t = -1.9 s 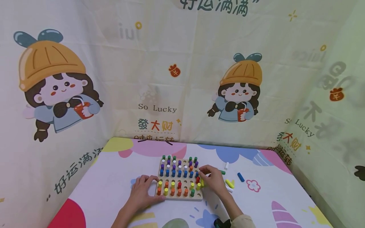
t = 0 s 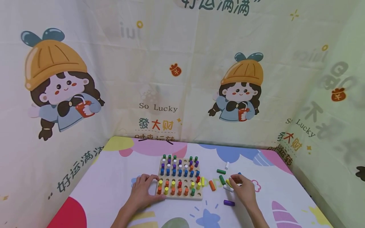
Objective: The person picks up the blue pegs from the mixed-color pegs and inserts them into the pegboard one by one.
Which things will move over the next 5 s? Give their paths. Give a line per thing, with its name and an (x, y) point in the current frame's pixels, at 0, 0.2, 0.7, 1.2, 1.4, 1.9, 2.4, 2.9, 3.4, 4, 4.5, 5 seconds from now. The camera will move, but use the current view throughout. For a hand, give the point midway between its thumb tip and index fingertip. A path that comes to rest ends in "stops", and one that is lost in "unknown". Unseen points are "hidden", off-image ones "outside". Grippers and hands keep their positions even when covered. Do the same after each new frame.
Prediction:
blue wooden peg: (240, 174) (240, 174) (240, 174) (241, 177) (241, 177) (241, 177) (240, 176) (236, 174) (229, 172) (220, 172) (212, 169) (205, 169)
right hand: (231, 181) (235, 182) (241, 183) (244, 182) (244, 182) (245, 181) (244, 181) (240, 179) (232, 177) (223, 176) (214, 174) (206, 174)

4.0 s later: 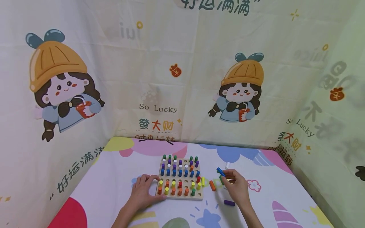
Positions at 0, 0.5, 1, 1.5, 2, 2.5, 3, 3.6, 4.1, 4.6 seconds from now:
blue wooden peg: (221, 172) (212, 169) (205, 169) (196, 171) (189, 172) (183, 173) (178, 174) (172, 176) (168, 177) (164, 179)
right hand: (223, 177) (214, 174) (206, 174) (198, 176) (190, 176) (184, 178) (178, 179) (174, 180) (170, 179) (165, 179)

